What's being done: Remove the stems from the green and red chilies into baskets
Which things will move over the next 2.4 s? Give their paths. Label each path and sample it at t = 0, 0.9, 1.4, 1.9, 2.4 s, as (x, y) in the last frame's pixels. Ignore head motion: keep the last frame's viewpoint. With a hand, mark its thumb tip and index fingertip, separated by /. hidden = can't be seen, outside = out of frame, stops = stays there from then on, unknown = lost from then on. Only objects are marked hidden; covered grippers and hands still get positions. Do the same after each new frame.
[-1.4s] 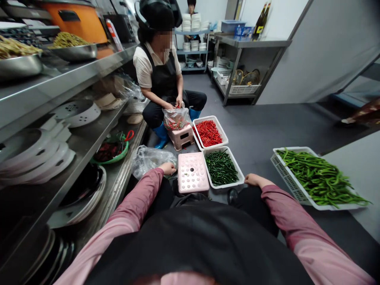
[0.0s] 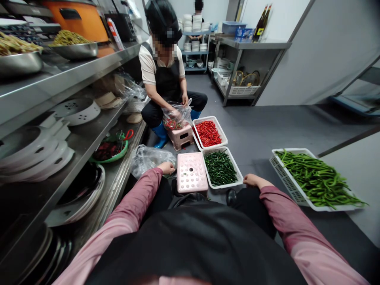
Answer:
left hand: (174, 170)/(173, 173) (158, 171)/(157, 172) (160, 195)/(157, 182) (161, 192)/(165, 189) (156, 176)/(155, 175)
right hand: (245, 182)/(244, 186) (245, 176)/(244, 179) (249, 192)/(248, 184) (248, 202)/(249, 190) (257, 211)/(260, 198)

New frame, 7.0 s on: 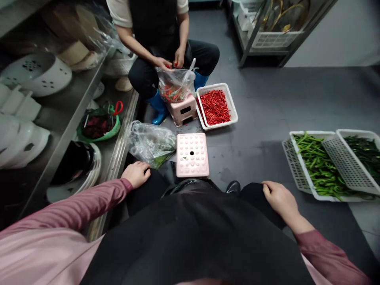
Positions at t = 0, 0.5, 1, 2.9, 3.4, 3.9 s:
pink plastic stool with dimpled top: (192, 155) (192, 155) (192, 155) (189, 141) (190, 135) (190, 128)
left hand: (149, 171)/(150, 170) (178, 131)/(180, 132) (187, 125)/(188, 127) (186, 159)/(184, 156) unknown
right hand: (265, 186)/(262, 185) (196, 150)/(192, 143) (195, 153)/(191, 147) (198, 158)/(199, 151) unknown

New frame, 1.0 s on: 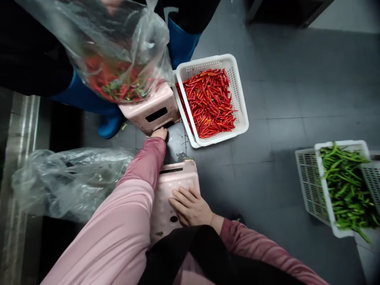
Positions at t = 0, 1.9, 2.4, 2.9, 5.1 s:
pink plastic stool with dimpled top: (172, 207) (164, 200) (163, 190) (162, 180) hidden
left hand: (164, 132)/(165, 133) (159, 247)/(156, 223) unknown
right hand: (177, 213)/(169, 201) (185, 234)/(185, 207) unknown

